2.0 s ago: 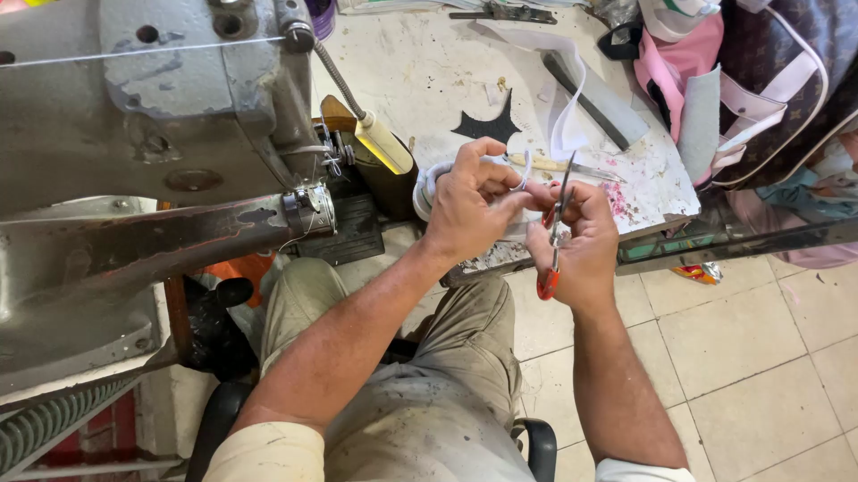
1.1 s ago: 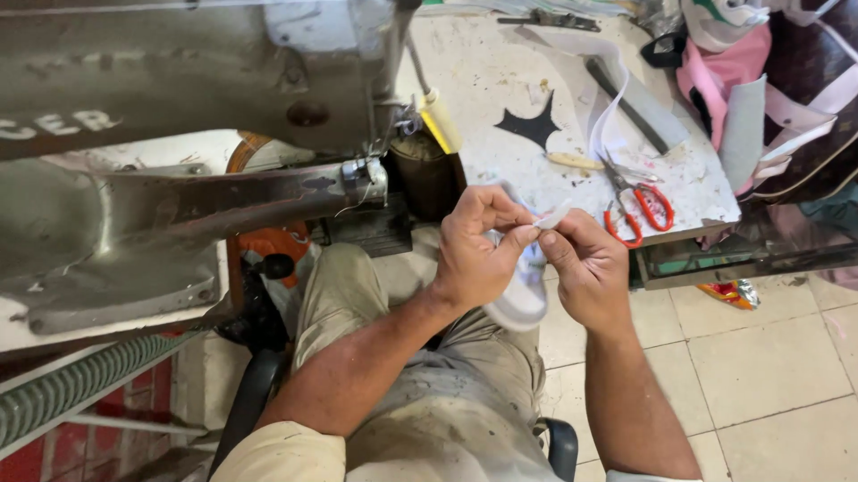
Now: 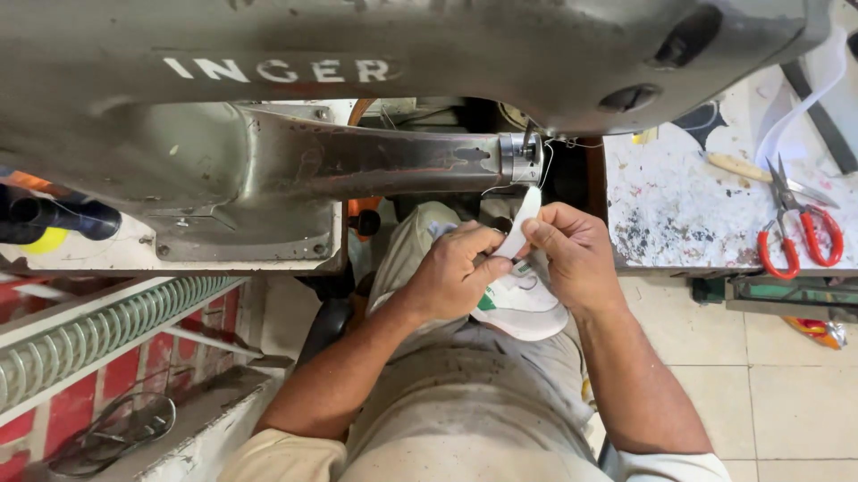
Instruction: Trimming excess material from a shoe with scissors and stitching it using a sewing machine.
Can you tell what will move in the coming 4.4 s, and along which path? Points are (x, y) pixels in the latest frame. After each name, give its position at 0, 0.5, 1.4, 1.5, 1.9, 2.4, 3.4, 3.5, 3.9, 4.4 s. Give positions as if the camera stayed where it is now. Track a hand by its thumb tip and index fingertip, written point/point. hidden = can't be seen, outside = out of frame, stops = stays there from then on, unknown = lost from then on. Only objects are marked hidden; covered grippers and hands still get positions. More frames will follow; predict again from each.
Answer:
small white and green shoe: (519, 297) (419, 320) (435, 176) (418, 168) (448, 146) (508, 139) (500, 137) (507, 140) (553, 147) (532, 161)
left hand: (510, 262)/(507, 256) (486, 259)/(475, 270) (445, 200)/(416, 142) (449, 202)/(353, 111) (441, 124)/(437, 147) (487, 149)/(488, 158) (511, 175)/(513, 167) (516, 179)/(517, 170) (519, 190)/(539, 187) (514, 191)/(531, 192)
right hand: (518, 221)/(519, 236) (504, 259)/(521, 232) (521, 190)/(552, 201) (521, 188)/(552, 199) (518, 191)/(542, 189) (512, 187)/(532, 191) (493, 187)/(516, 179) (516, 191)/(520, 189) (581, 169)/(586, 176) (557, 165)/(553, 163)

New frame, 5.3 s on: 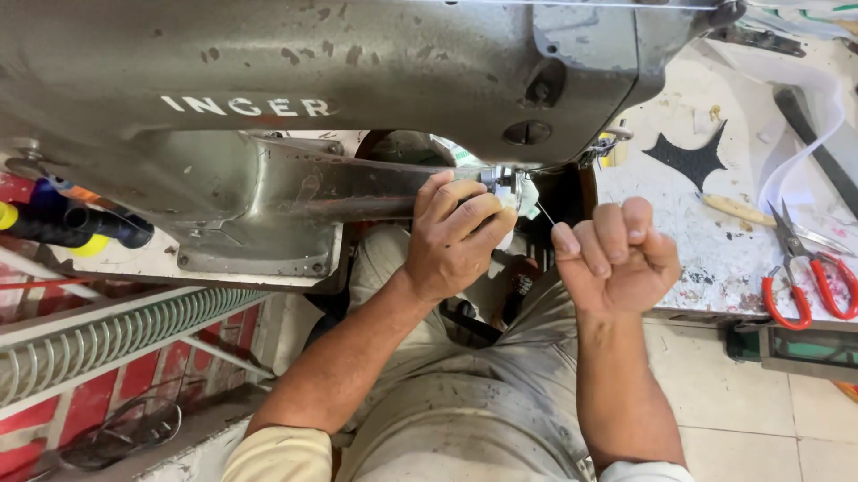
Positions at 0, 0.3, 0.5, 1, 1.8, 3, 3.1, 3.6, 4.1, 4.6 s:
small white and green shoe: (499, 181) (482, 168) (484, 168) (489, 171) (485, 164) (483, 163) (483, 164) (478, 161) (477, 156) (474, 155)
left hand: (503, 215)/(512, 219) (498, 218)/(512, 215) (501, 216)/(510, 215) (496, 221)/(506, 218) (495, 225)/(492, 237) (505, 217)/(492, 210) (498, 207)/(483, 216) (485, 225)/(486, 207) (493, 230)/(494, 220) (492, 233)/(484, 241)
right hand: (654, 235)/(640, 245) (524, 210)/(535, 182) (530, 198)/(534, 196) (609, 234)/(591, 245) (538, 203)/(548, 189) (500, 222)/(519, 181) (501, 222)/(520, 180) (500, 226)/(518, 177) (509, 227)/(518, 175) (512, 224)/(521, 174)

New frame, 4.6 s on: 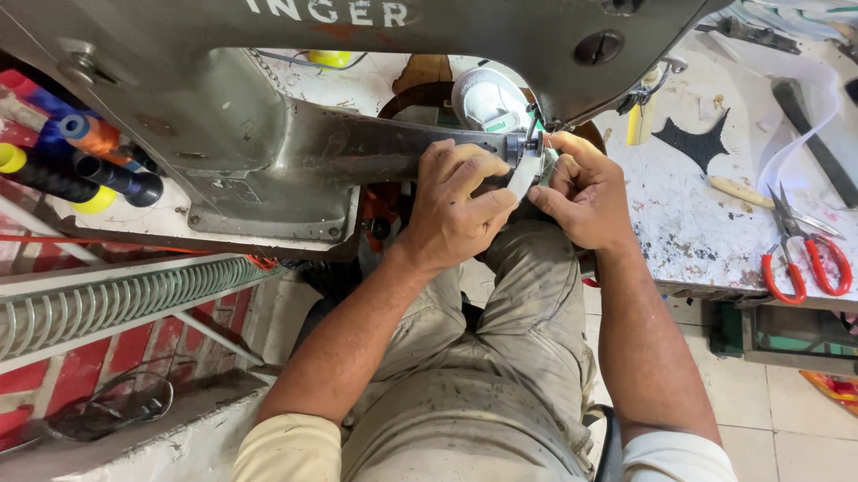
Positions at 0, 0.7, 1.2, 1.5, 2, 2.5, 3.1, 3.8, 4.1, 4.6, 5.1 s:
left hand: (518, 192)/(510, 199) (507, 162)/(509, 141) (522, 189)/(523, 194) (519, 191)/(523, 191) (517, 192)/(510, 204) (516, 174)/(530, 172) (528, 172)/(545, 166) (527, 171)/(523, 180) (526, 175)/(520, 179) (524, 179)/(536, 169) (515, 169)/(516, 168)
right hand: (532, 191)/(544, 141) (530, 190)/(544, 141) (529, 191)/(543, 143) (530, 191)/(545, 142) (529, 191)/(543, 143) (528, 192)/(544, 141) (526, 193)/(542, 142) (527, 193)/(542, 142) (528, 192)/(542, 142) (536, 188)/(548, 145) (517, 207)/(551, 158)

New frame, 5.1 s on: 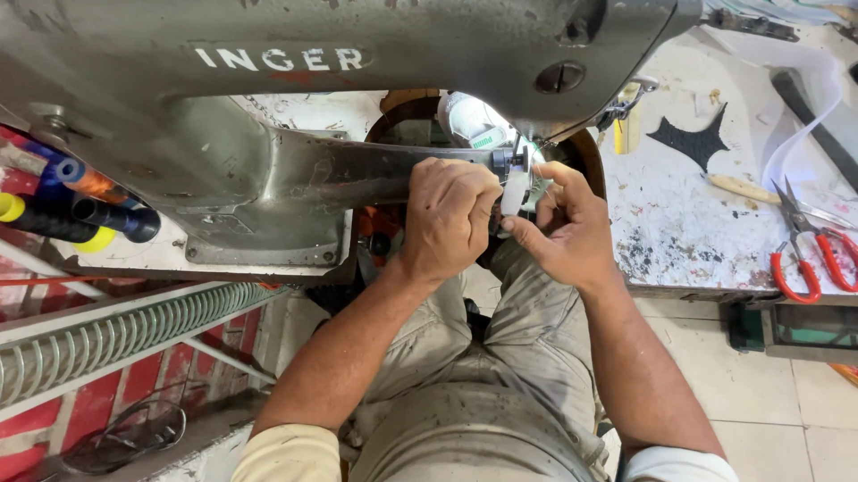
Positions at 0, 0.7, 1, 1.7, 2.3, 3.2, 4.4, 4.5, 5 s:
small white and green shoe: (488, 134) (530, 165) (501, 137) (490, 134) (492, 138) (501, 151) (493, 150) stops
left hand: (497, 187)/(499, 185) (517, 214)/(520, 225) (534, 223)/(533, 232) (506, 198)/(515, 196) (505, 200)/(513, 200) (507, 198)/(515, 199) (508, 187)/(516, 183) (509, 191)/(515, 190) (512, 197)/(516, 196)
right hand: (507, 220)/(538, 170) (712, 247)/(723, 239) (538, 197)/(530, 209) (597, 167)/(594, 180) (584, 188)/(577, 198) (533, 184)/(536, 201) stops

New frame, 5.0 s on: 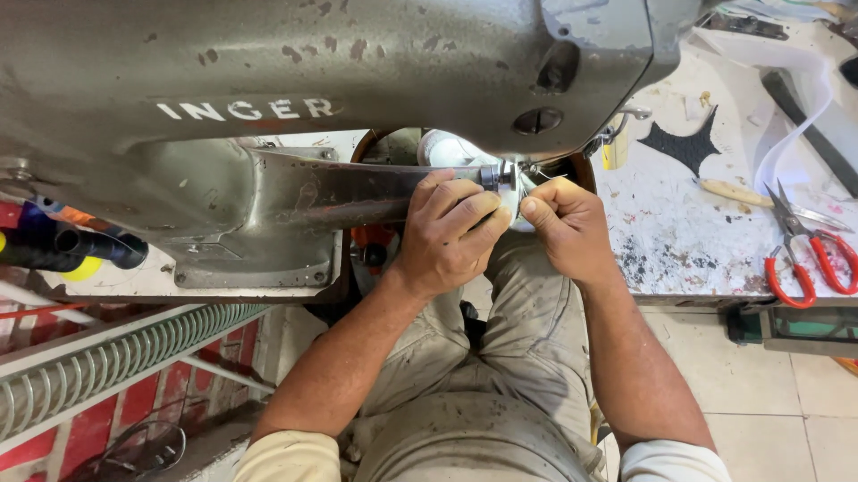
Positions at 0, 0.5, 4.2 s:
small white and green shoe: (480, 166) (481, 171) (532, 207)
right hand: (525, 196)/(529, 209) (523, 195)/(527, 208) (531, 174)/(488, 165)

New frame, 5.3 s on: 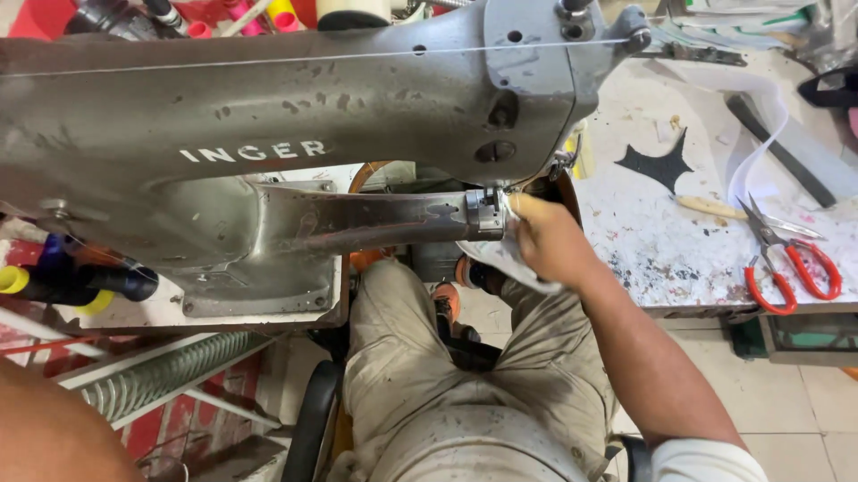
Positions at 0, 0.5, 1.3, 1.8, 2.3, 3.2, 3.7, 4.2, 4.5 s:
red-handled scissors: (778, 252) (778, 252) (778, 252) (782, 251) (846, 307) (510, 316) (566, 319) (523, 395) (519, 408)
small white and green shoe: (509, 257) (514, 312) (545, 369) (508, 321) (505, 336) (492, 360) (491, 352) (501, 361) (503, 378)
right hand: (517, 229)/(505, 227) (529, 282)/(517, 280) (548, 349)/(535, 337) (787, 278)/(792, 266) (800, 321)/(828, 306) (507, 327)/(530, 289) (546, 334)/(571, 311) (506, 426)/(531, 376) (501, 424)/(530, 382)

